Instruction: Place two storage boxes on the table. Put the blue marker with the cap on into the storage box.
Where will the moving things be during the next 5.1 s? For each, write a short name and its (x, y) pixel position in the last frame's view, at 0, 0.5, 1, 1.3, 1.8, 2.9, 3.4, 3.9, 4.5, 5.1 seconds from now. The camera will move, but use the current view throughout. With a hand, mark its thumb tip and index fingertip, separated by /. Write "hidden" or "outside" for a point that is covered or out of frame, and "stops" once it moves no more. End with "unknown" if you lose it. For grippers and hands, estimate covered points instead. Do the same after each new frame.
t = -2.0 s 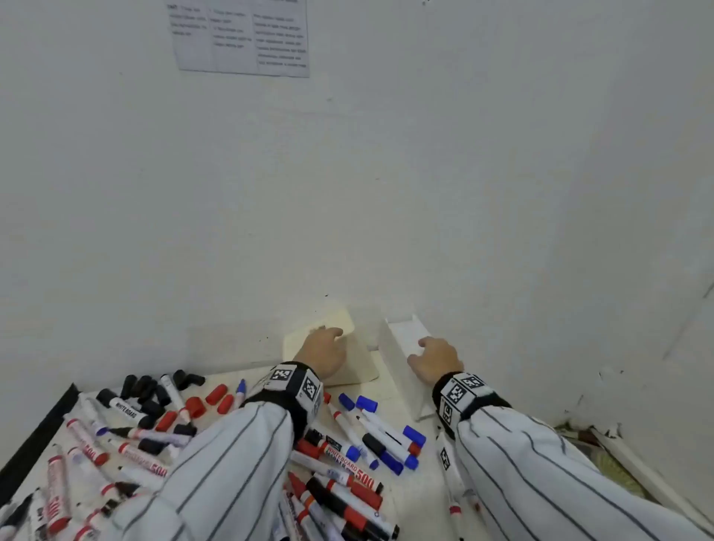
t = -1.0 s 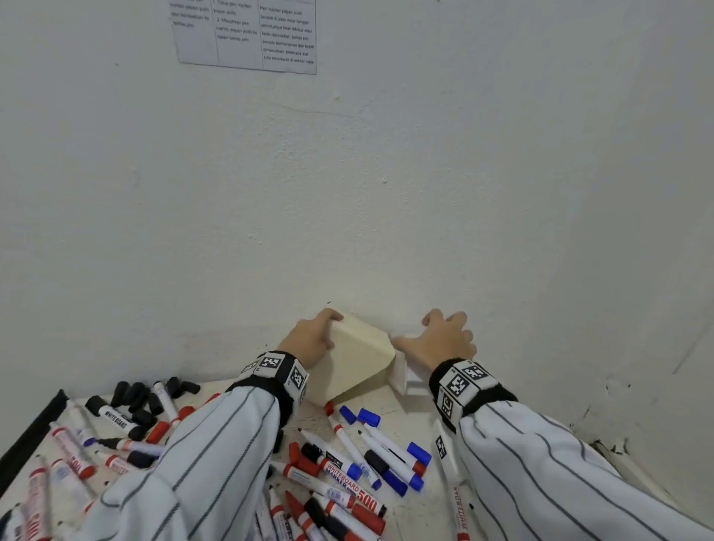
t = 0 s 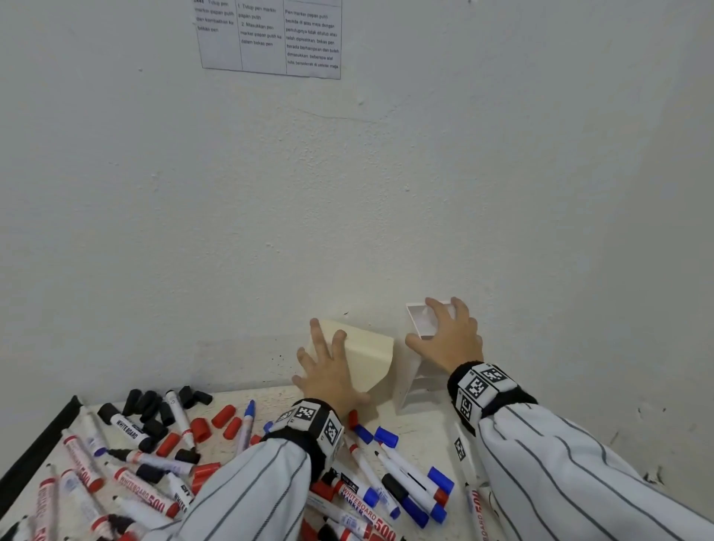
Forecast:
cream storage box: (357, 363) (361, 376) (355, 375) (345, 376) (332, 386) (376, 377) stops
white storage box: (425, 357) (425, 355) (422, 356) (416, 356) (415, 355) (435, 350) (424, 343) (426, 341) (428, 339) (428, 347)
left hand: (372, 394)/(341, 333) (364, 394)/(341, 333) (348, 362)/(318, 327) (321, 355)/(318, 330) (312, 363)/(315, 354) (348, 364)/(352, 362) (349, 369)/(356, 364) (354, 369)/(357, 356) (350, 372)/(344, 355) (300, 429)/(316, 413)
right hand: (409, 335)/(428, 298) (409, 334)/(436, 312) (406, 339)/(434, 316) (406, 336)/(435, 314) (403, 344)/(428, 315) (418, 340)/(457, 308) (403, 347)/(455, 310) (405, 345)/(458, 316) (403, 347)/(469, 313) (365, 448)/(363, 451)

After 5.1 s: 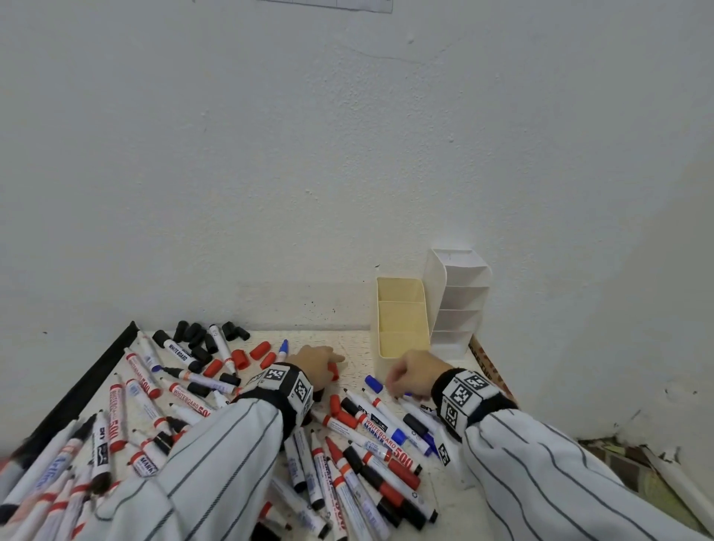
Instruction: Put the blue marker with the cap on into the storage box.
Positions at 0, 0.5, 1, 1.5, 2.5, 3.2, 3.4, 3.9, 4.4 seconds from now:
blue marker with white barrel: hidden hidden (358, 372) (348, 378) (322, 366) (305, 387) (298, 388) (307, 382) (397, 330)
blue marker cap: hidden hidden (290, 389) (292, 390) (288, 360) (284, 373) (283, 377) (355, 328) (420, 284)
left hand: (330, 366)/(344, 356) (316, 375)/(328, 370) (266, 364)/(275, 359) (298, 395)/(296, 377) (283, 341)/(291, 340) (291, 362)/(286, 388) (273, 349)/(282, 367) (287, 339)/(295, 356) (289, 409)/(286, 414)
right hand: (389, 387)/(387, 390) (382, 403)/(384, 402) (360, 374)/(364, 376) (351, 378)/(354, 381) (329, 366)/(324, 365) (301, 384)/(290, 375) (291, 381)/(291, 393) (299, 376)/(290, 377) (408, 300)/(408, 290)

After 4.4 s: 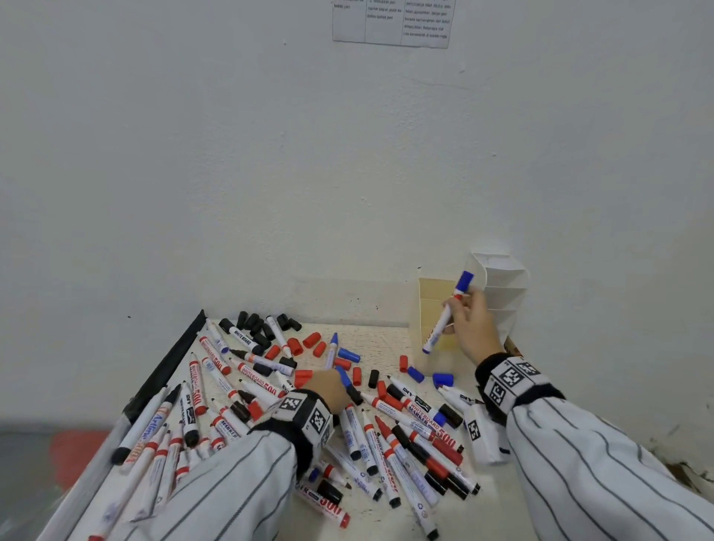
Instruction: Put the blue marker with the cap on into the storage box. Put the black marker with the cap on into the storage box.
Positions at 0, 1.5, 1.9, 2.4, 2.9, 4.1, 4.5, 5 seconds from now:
blue marker with white barrel: (443, 321) (464, 347) stops
blue marker cap: (464, 281) (474, 337) stops
black marker with white barrel: (349, 433) (349, 433) (337, 412) (309, 332) (322, 370) (336, 396) (434, 306) (431, 283)
black marker cap: (374, 378) (374, 378) (371, 380) (367, 383) (353, 352) (361, 357) (455, 280) (448, 263)
left hand: (344, 389)/(340, 394) (352, 401)/(330, 385) (343, 378)/(332, 385) (317, 333)/(314, 339) (317, 369)/(322, 362) (350, 364)/(359, 396) (330, 408)/(313, 399) (347, 416)/(324, 402)
right hand: (452, 295)/(452, 287) (388, 366)/(376, 359) (373, 379)/(367, 366) (370, 378)/(367, 373) (354, 353)/(346, 347) (359, 334)/(366, 357) (449, 278)/(448, 273) (451, 264)/(447, 256)

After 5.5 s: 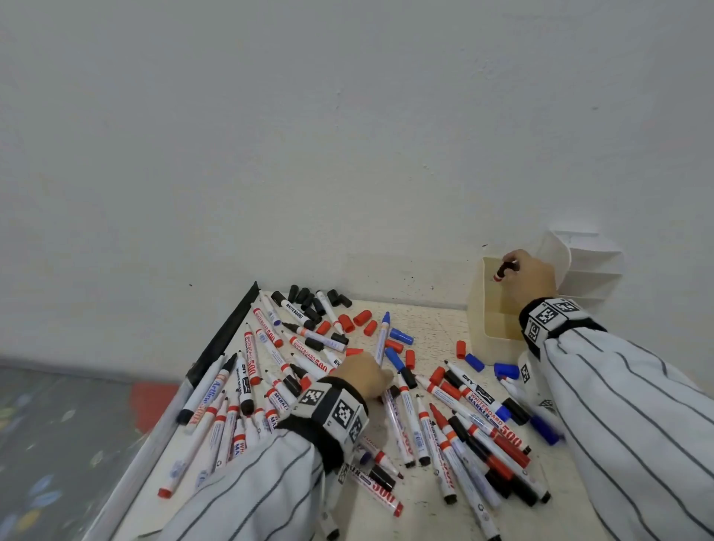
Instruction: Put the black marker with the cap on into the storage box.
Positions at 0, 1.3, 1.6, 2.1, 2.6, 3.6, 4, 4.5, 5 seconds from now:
black marker cap: (507, 267) (491, 272) stops
black marker with white barrel: hidden (305, 375) (320, 389) (310, 385) (352, 379) (483, 273) (505, 263) hidden hidden
black marker cap: hidden (361, 343) (347, 355) (348, 353) (377, 350) (501, 239) (513, 248) (489, 268) (500, 274)
black marker with white barrel: (398, 429) (398, 429) (398, 429) (398, 429) (398, 429) (398, 429) (398, 429) (389, 370) (337, 369)
black marker cap: hidden hidden hidden hidden hidden (410, 378) (410, 378) (410, 378) (403, 342)
left hand: (388, 369)/(376, 378) (309, 374)/(318, 361) (315, 381)/(330, 371) (327, 384)/(327, 369) (363, 361)/(356, 368) (409, 355)/(412, 369) (418, 399)/(396, 398) (392, 339)/(388, 352) (344, 338)/(343, 343)
right hand: (513, 267)/(506, 263) (364, 352)/(358, 339) (352, 356)/(340, 346) (353, 353)/(341, 345) (370, 325)/(389, 362) (496, 230)/(491, 233) (510, 244)/(507, 238) (488, 272)/(490, 262) (400, 374)/(412, 371)

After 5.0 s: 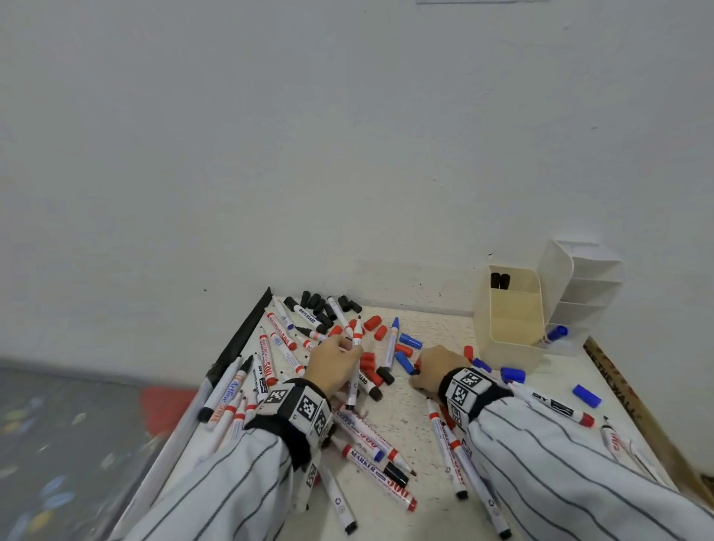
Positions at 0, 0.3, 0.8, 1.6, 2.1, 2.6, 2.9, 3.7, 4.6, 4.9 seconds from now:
black marker with white barrel: (355, 368) (353, 345) (367, 361) (418, 357) (441, 371) (530, 261) (519, 271) hidden hidden hidden
black marker cap: (415, 345) (411, 324) (396, 339) (435, 340) (454, 329) (539, 230) (522, 257) (499, 273) stops
black marker with white barrel: (447, 452) (447, 452) (447, 452) (447, 452) (447, 452) (447, 452) (447, 452) (379, 366) (326, 376) (344, 366)
black marker cap: hidden hidden hidden hidden hidden (387, 373) (387, 373) (387, 373) (396, 356) (381, 329)
left hand: (359, 341)/(358, 345) (353, 346)/(350, 348) (363, 361)/(363, 351) (416, 352)/(411, 367) (453, 339)/(459, 375) (449, 407)/(428, 412) (437, 415)/(419, 414) (382, 334)/(378, 334) (337, 345)/(337, 346) (351, 359)/(353, 352)
right hand: (411, 377)/(423, 374) (407, 325)/(402, 313) (402, 342)/(395, 332) (434, 317)/(444, 347) (445, 312)/(454, 334) (538, 230)/(535, 229) (523, 253)/(523, 246) (463, 290)/(457, 288) (392, 362)/(387, 353) (387, 328)/(377, 322)

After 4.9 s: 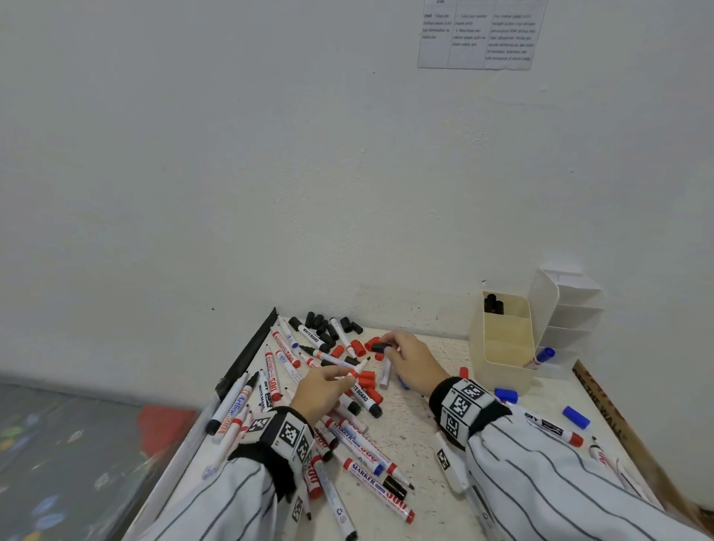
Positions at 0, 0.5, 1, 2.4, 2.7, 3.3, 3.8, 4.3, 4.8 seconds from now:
black marker with white barrel: (347, 380) (362, 391) (385, 392) (420, 375) (471, 314) (514, 299) hidden hidden hidden
black marker cap: (382, 347) (383, 377) (403, 378) (444, 343) (500, 290) (525, 280) (503, 303) (507, 308) (507, 308)
black marker with white barrel: (336, 502) (336, 502) (336, 502) (336, 502) (358, 480) (355, 388) (358, 370) (355, 378) (342, 402)
left hand: (353, 375)/(355, 369) (371, 390)/(377, 388) (382, 387)/(382, 393) (355, 475)/(332, 474) (345, 452)/(341, 470) (366, 381)/(360, 395) (365, 378)/(359, 381) (362, 381)/(355, 385) (349, 397)/(342, 402)
right hand: (387, 347)/(377, 340) (388, 369)/(376, 365) (399, 351)/(401, 380) (436, 329)/(437, 334) (497, 283)/(494, 277) (528, 281)/(522, 274) (503, 310)/(505, 301) (411, 367)/(407, 364) (401, 502)/(382, 479)

